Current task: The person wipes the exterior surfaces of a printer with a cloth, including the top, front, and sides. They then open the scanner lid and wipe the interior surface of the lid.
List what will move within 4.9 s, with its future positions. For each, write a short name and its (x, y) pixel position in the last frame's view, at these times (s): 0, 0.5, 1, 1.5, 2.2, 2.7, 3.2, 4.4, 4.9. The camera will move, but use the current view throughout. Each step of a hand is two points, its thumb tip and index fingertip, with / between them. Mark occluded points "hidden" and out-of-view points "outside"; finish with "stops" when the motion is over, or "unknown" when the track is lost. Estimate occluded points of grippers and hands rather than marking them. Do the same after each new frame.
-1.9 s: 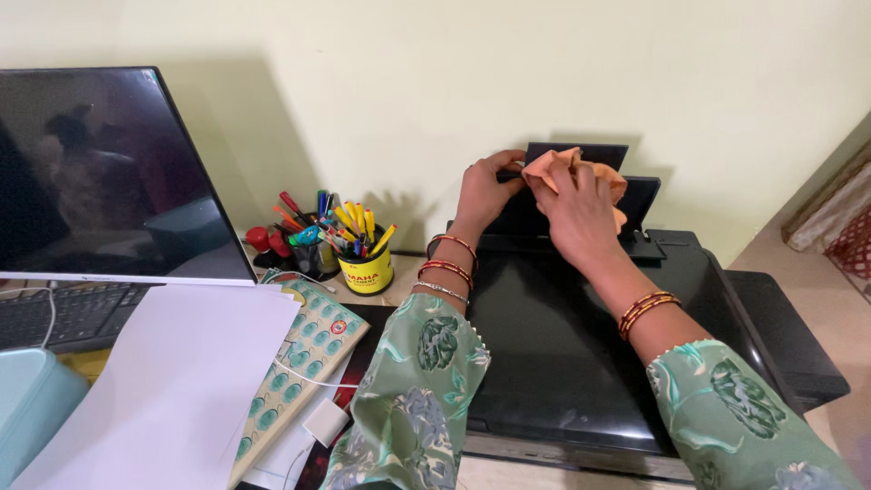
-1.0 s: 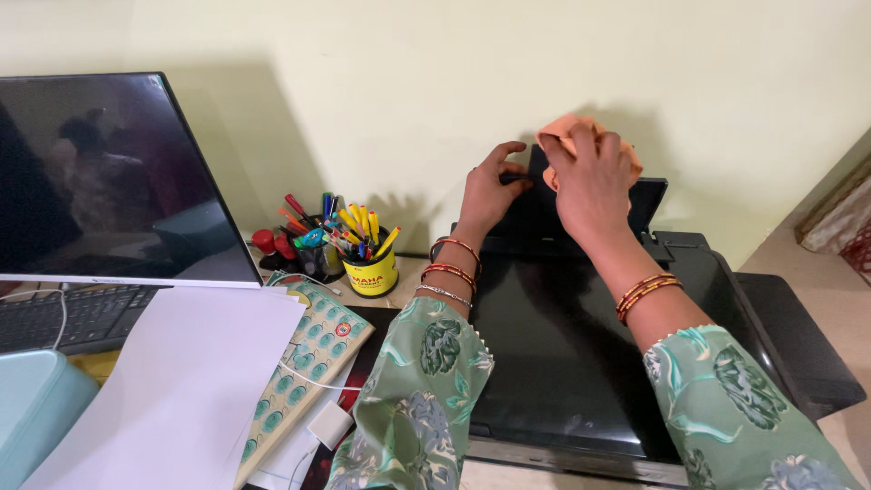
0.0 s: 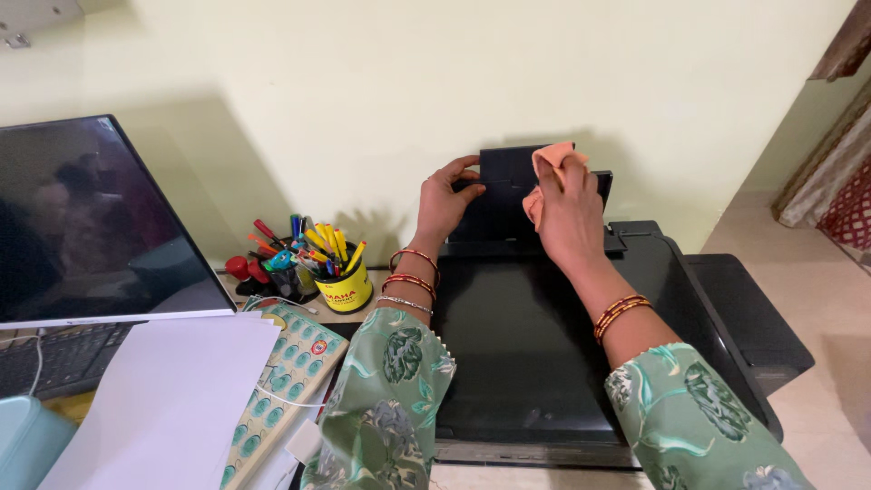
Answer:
orange cloth: (553, 174) (570, 190) (566, 187) (517, 162) (545, 186) (553, 185) (573, 183) (514, 188) (532, 182)
right hand: (545, 199)/(544, 160) (573, 197)/(574, 175) (576, 185)/(571, 144) (507, 195)/(505, 150) (538, 218)/(525, 192) (540, 218)/(535, 189) (549, 216)/(558, 170) (514, 217)/(494, 183) (525, 219)/(530, 152)

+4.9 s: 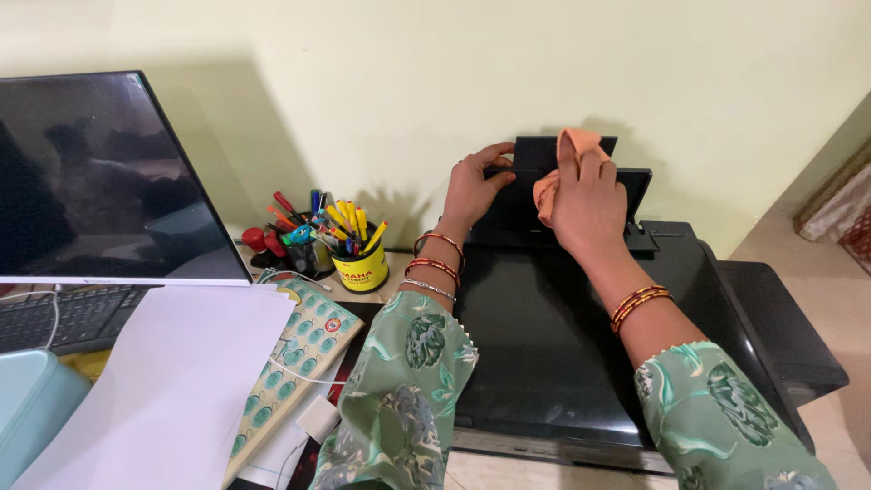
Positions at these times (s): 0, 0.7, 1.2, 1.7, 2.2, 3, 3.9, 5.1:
orange cloth: (566, 169) (570, 190) (565, 192) (555, 187) (554, 172) (533, 158) (564, 163) (529, 170)
left hand: (512, 179)/(513, 147) (511, 177)/(513, 145) (511, 177)/(513, 146) (510, 177)/(512, 145) (512, 179)/(513, 148) (507, 177)/(508, 142) (513, 156)/(506, 153) (514, 173)/(510, 151)
right hand: (555, 207)/(569, 136) (564, 207)/(577, 169) (558, 213)/(564, 178) (555, 204)/(545, 166) (548, 200)/(543, 151) (519, 192)/(510, 155) (551, 191)/(584, 129) (530, 188)/(524, 134)

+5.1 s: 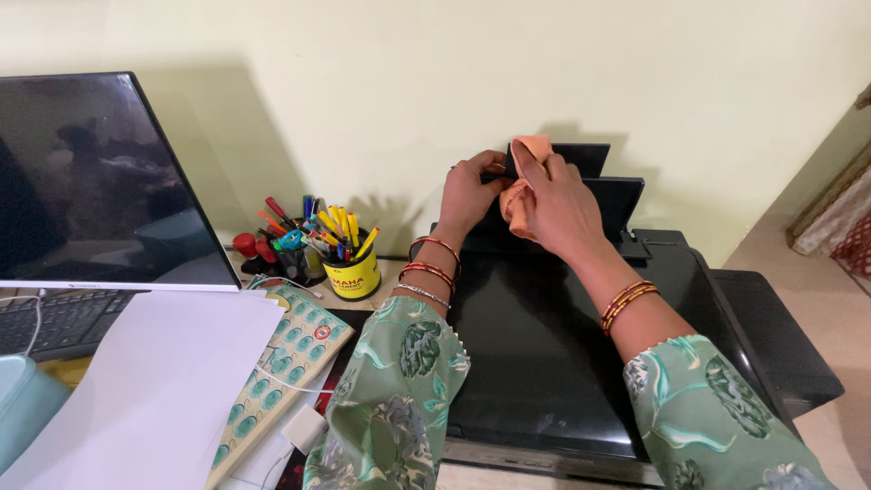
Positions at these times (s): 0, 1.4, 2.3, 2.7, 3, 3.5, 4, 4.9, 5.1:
orange cloth: (524, 178) (545, 165) (581, 185) (553, 194) (555, 196) (579, 181) (596, 235) (578, 242) (575, 241)
left hand: (510, 182)/(506, 160) (510, 183)/(505, 160) (510, 182)/(503, 161) (511, 183)/(504, 159) (511, 184)/(504, 161) (510, 183)/(504, 161) (508, 188)/(510, 129) (512, 183)/(515, 176) (511, 184)/(514, 177)
right hand: (524, 196)/(518, 143) (544, 187)/(533, 138) (572, 217)/(586, 173) (550, 230)/(546, 194) (551, 225)/(552, 200) (582, 194)/(586, 170) (603, 213)/(623, 134) (580, 206)/(575, 173) (578, 203)/(573, 176)

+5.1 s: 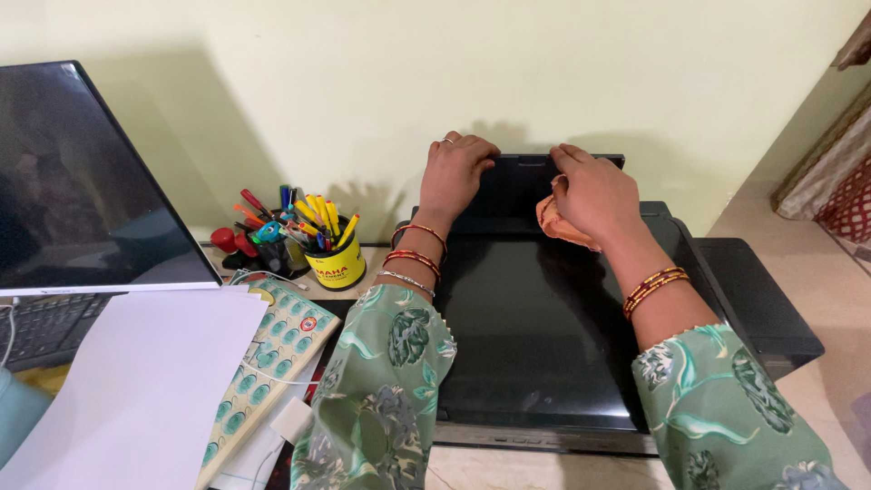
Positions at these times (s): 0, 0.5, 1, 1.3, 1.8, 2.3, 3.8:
orange cloth: (559, 218) (586, 196) (506, 184) (544, 177) (536, 187) (513, 173) (546, 198)
black printer paper support: (531, 186) (530, 186) (538, 187) (532, 185) (542, 182) (547, 179) (541, 186)
left hand: (492, 162)/(495, 156) (491, 161)/(493, 149) (483, 160)/(487, 152) (478, 160)/(486, 149) (475, 157)/(485, 148) (463, 153)/(476, 157) (457, 158)/(464, 164)
right hand: (561, 179)/(554, 151) (600, 154)/(606, 138) (517, 210)/(506, 190) (548, 198)/(542, 177) (511, 213)/(506, 196) (500, 204)/(481, 172) (518, 215)/(507, 213)

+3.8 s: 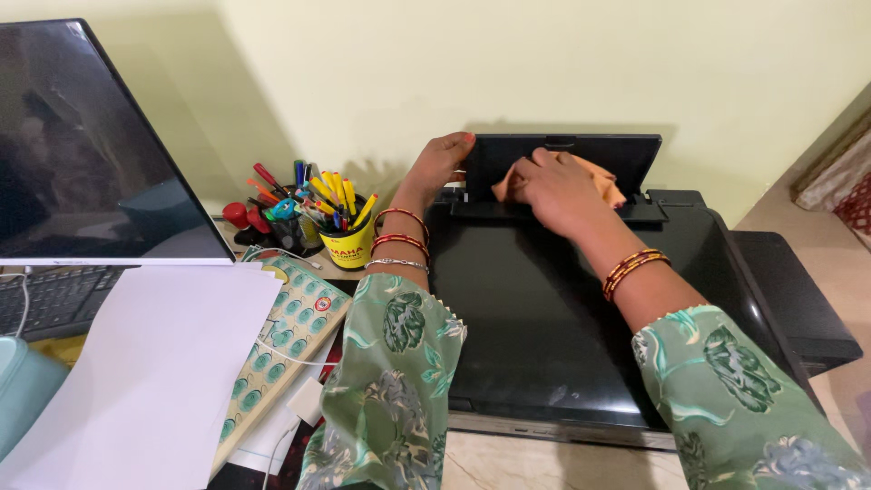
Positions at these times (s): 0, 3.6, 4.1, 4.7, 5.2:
orange cloth: (565, 180) (577, 180) (549, 169) (524, 162) (522, 159)
black printer paper support: (559, 167) (583, 169) (567, 169) (559, 174) (562, 173)
left hand: (472, 136)/(478, 142) (517, 168)/(493, 145) (508, 163)/(485, 145) (498, 159)/(488, 148) (476, 141)/(478, 144)

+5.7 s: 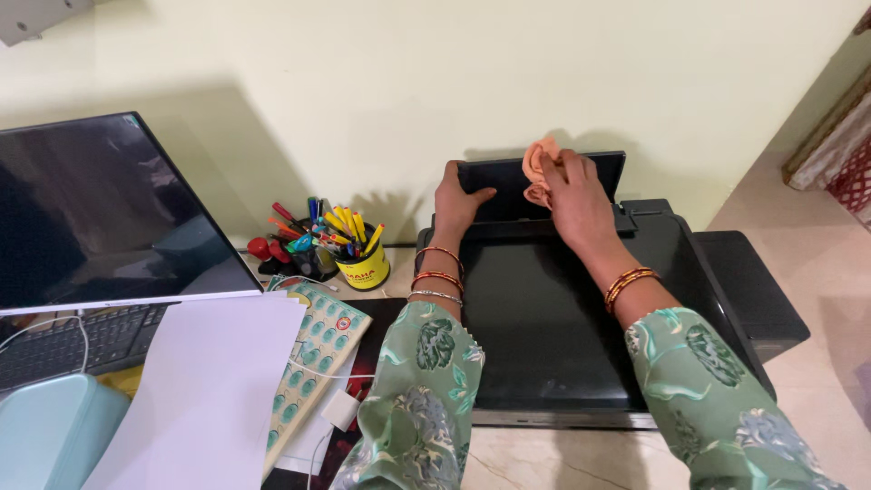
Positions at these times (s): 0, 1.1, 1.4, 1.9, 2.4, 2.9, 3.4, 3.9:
orange cloth: (540, 170) (594, 171) (544, 183) (599, 177) (525, 191) (514, 184) (554, 189) (524, 195)
left hand: (493, 193)/(466, 171) (484, 184)/(467, 179) (481, 181)/(465, 175) (481, 179)/(468, 178) (480, 179)/(469, 179) (470, 167)/(474, 177) stops
right hand: (548, 195)/(542, 155) (590, 185)/(612, 154) (554, 204)/(549, 178) (596, 187)/(618, 165) (528, 224)/(523, 176) (504, 209)/(494, 188) (524, 217)/(519, 215) (495, 219)/(483, 209)

